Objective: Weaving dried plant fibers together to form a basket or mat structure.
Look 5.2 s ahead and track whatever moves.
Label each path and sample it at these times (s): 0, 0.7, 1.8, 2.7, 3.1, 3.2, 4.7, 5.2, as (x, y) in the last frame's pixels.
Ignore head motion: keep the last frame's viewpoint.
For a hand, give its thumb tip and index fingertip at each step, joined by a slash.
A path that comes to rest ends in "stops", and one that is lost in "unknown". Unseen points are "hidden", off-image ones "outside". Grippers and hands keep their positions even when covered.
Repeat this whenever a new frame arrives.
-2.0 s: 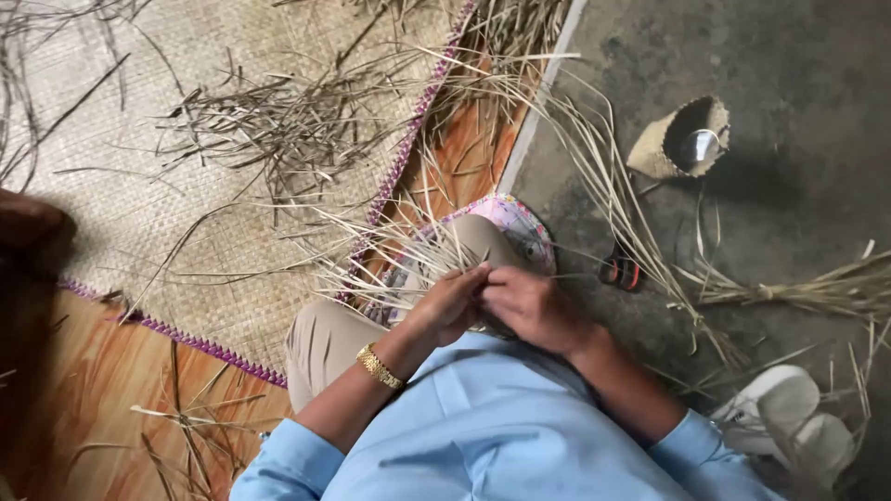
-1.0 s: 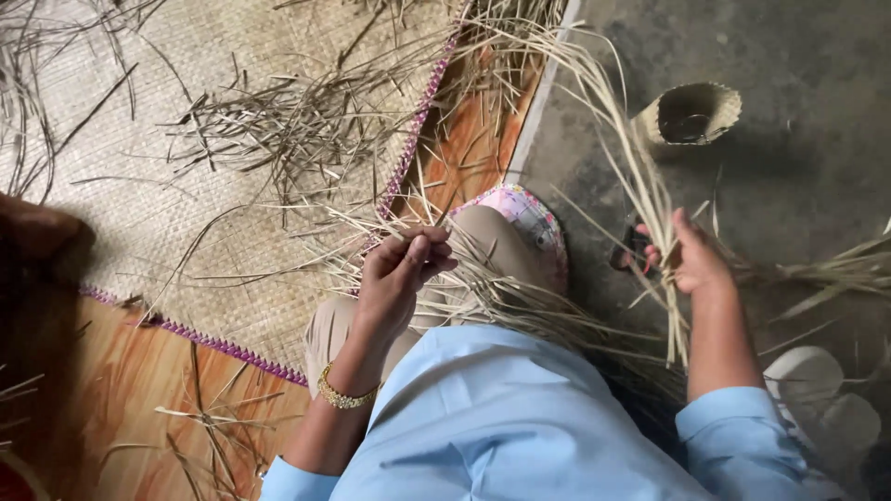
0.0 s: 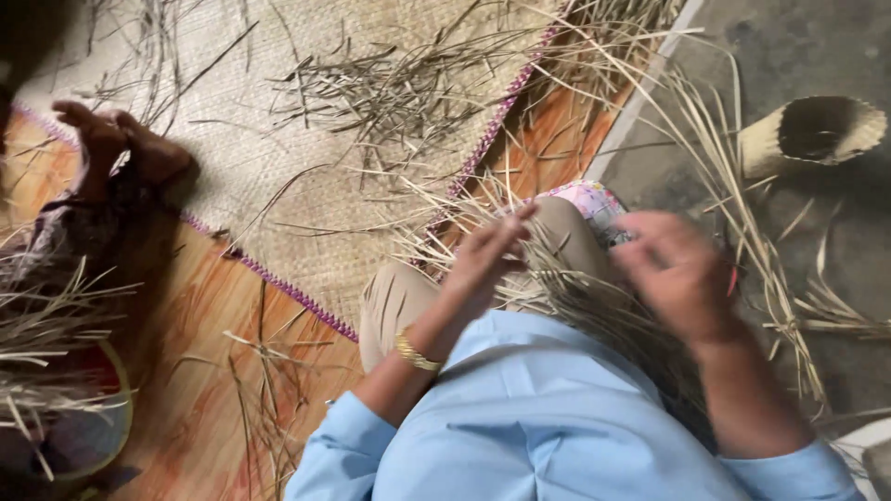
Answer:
partly woven fiber basket: (564, 289) (564, 289) (564, 289) (564, 289) (564, 289) (564, 289) (529, 273) (538, 268)
single dried fiber strand: hidden (466, 196) (556, 262) (611, 232) (544, 265) (536, 272) (538, 267) (543, 274)
left hand: (514, 225)/(533, 212) (446, 188)/(449, 190) (348, 190)/(359, 191) (465, 252)/(463, 251) (527, 280)/(537, 266) (504, 262)/(511, 246) (480, 266)/(488, 251) (530, 286)/(533, 276)
right hand: (625, 248)/(620, 223) (502, 325)/(496, 320) (654, 303)/(629, 289) (697, 238)/(690, 223) (554, 271)/(547, 283) (549, 274)/(543, 279) (565, 274)/(561, 268) (558, 280)/(557, 275)

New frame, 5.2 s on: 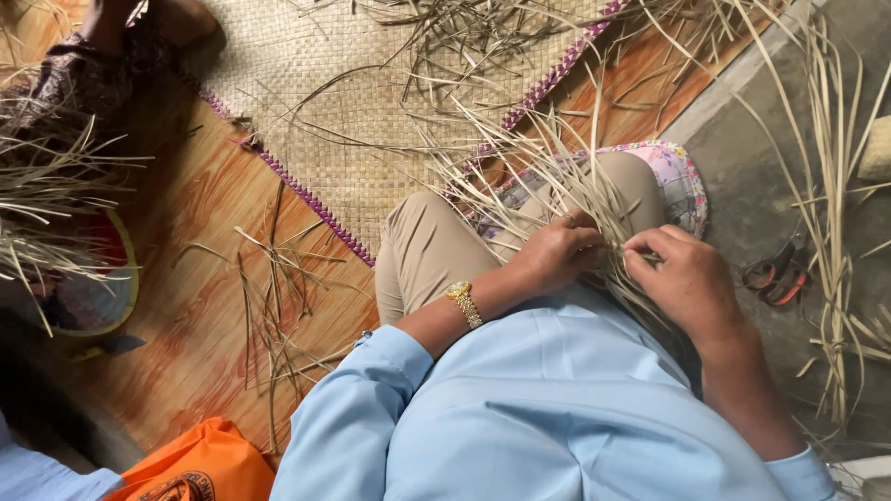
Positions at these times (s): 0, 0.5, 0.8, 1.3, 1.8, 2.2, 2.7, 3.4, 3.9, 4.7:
left hand: (597, 257)/(603, 247) (578, 255)/(599, 240) (596, 257)/(610, 242) (434, 182)/(441, 188) (428, 182)/(429, 156) (598, 252)/(602, 247) (589, 255)/(588, 250) (592, 241)/(595, 229) (587, 244)/(587, 240) (581, 236)/(580, 234)
right hand: (634, 257)/(633, 252) (657, 259)/(657, 257) (658, 248)/(657, 246) (674, 256)/(675, 255) (647, 247)/(651, 246) (639, 256)/(638, 249) (628, 256)/(629, 245) (628, 246)/(633, 233) (665, 228)/(674, 213) (662, 259)/(638, 249)

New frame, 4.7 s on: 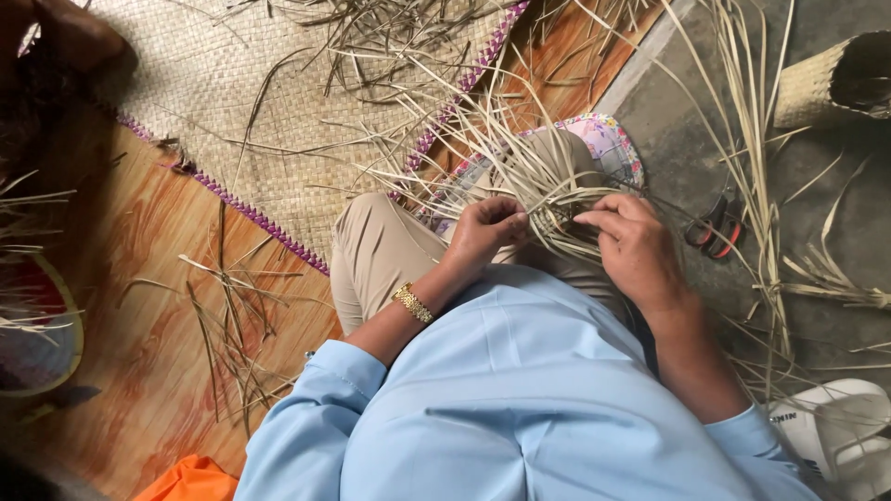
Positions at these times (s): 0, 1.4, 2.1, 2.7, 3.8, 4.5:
right hand: (604, 227)/(580, 220) (598, 220)/(554, 214) (586, 226)/(541, 219) (575, 233)/(540, 228) (570, 214)/(563, 206) (551, 230)/(560, 217)

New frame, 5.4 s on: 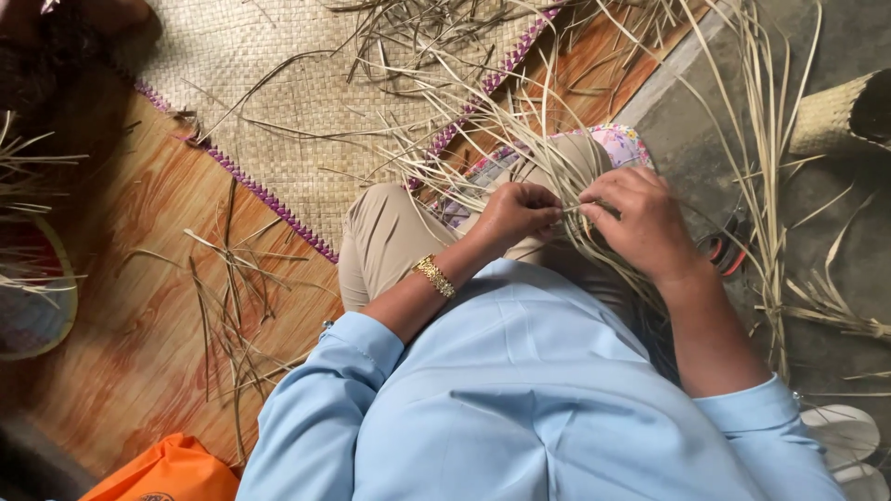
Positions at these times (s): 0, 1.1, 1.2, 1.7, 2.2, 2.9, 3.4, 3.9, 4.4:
partly woven fiber basket: (574, 216) (567, 198) (568, 196) (576, 201) (571, 192) (553, 191) (547, 189) (549, 195) (546, 197)
left hand: (559, 215)/(561, 209) (574, 228)/(569, 225) (574, 230)/(568, 227) (578, 223)/(575, 220) (563, 210)/(564, 207) (539, 205)/(540, 197) (537, 209)/(536, 209) (534, 212)/(538, 204) (541, 214)/(537, 214)
right hand: (583, 208)/(585, 199) (567, 215)/(574, 205) (566, 211)/(580, 205) (575, 246)/(584, 243) (567, 228)/(579, 235) (560, 221)/(561, 209) (535, 209)/(546, 212) (549, 230)/(552, 226) (555, 208)/(554, 199)

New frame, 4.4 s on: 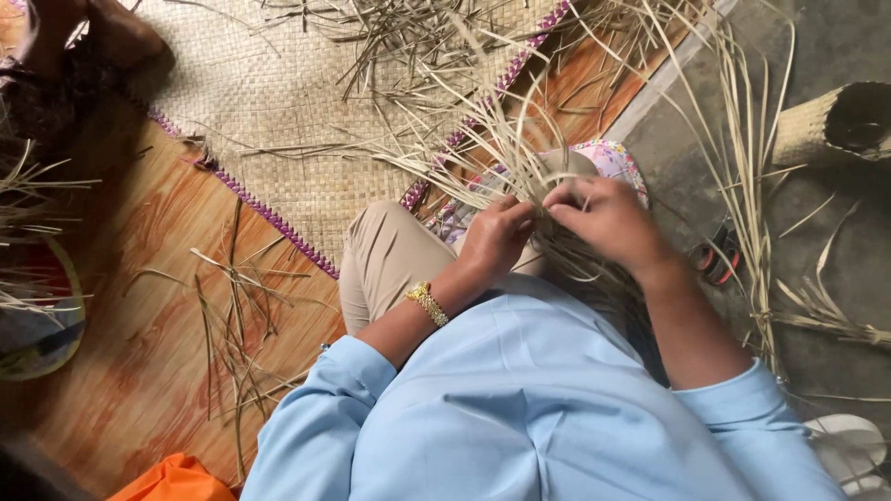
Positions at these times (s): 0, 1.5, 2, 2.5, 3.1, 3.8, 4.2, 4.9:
left hand: (539, 222)/(535, 223) (545, 223)/(544, 215) (545, 224)/(537, 215) (547, 225)/(543, 225) (541, 217)/(538, 220) (545, 235)/(545, 226) (547, 218)/(539, 232) (552, 235)/(545, 233)
right hand: (551, 217)/(550, 207) (549, 255)/(553, 246) (556, 234)/(571, 237) (558, 214)/(555, 216) (555, 218)/(560, 211) (558, 224)/(553, 213) (564, 229)/(576, 214) (568, 275)/(568, 270)

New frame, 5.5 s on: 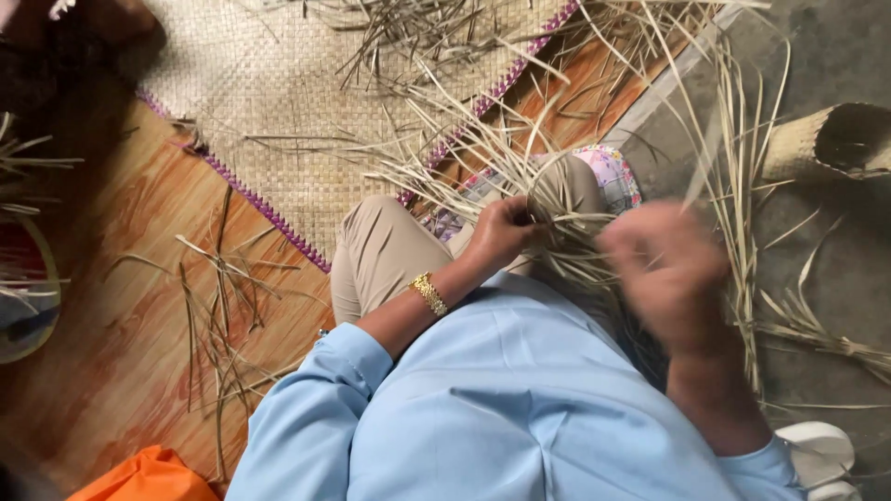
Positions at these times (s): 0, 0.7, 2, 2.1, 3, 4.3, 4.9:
partly woven fiber basket: (560, 230) (572, 230) (579, 240) stops
tied bundle of dried fibers: (741, 223) (741, 223) (737, 181) (750, 172) (728, 267) (684, 227) (745, 225)
left hand: (547, 231)/(549, 223) (373, 70)/(364, 65) (469, 243)/(489, 230) (466, 239)/(486, 230) (624, 270)/(638, 266) (540, 150)/(567, 143) (585, 273)/(573, 272)
right hand: (608, 237)/(617, 235) (581, 286)/(595, 290) (708, 184)/(710, 186) (724, 173)/(717, 180) (682, 227)/(732, 175) (711, 300)/(703, 264) (608, 272)/(603, 246)

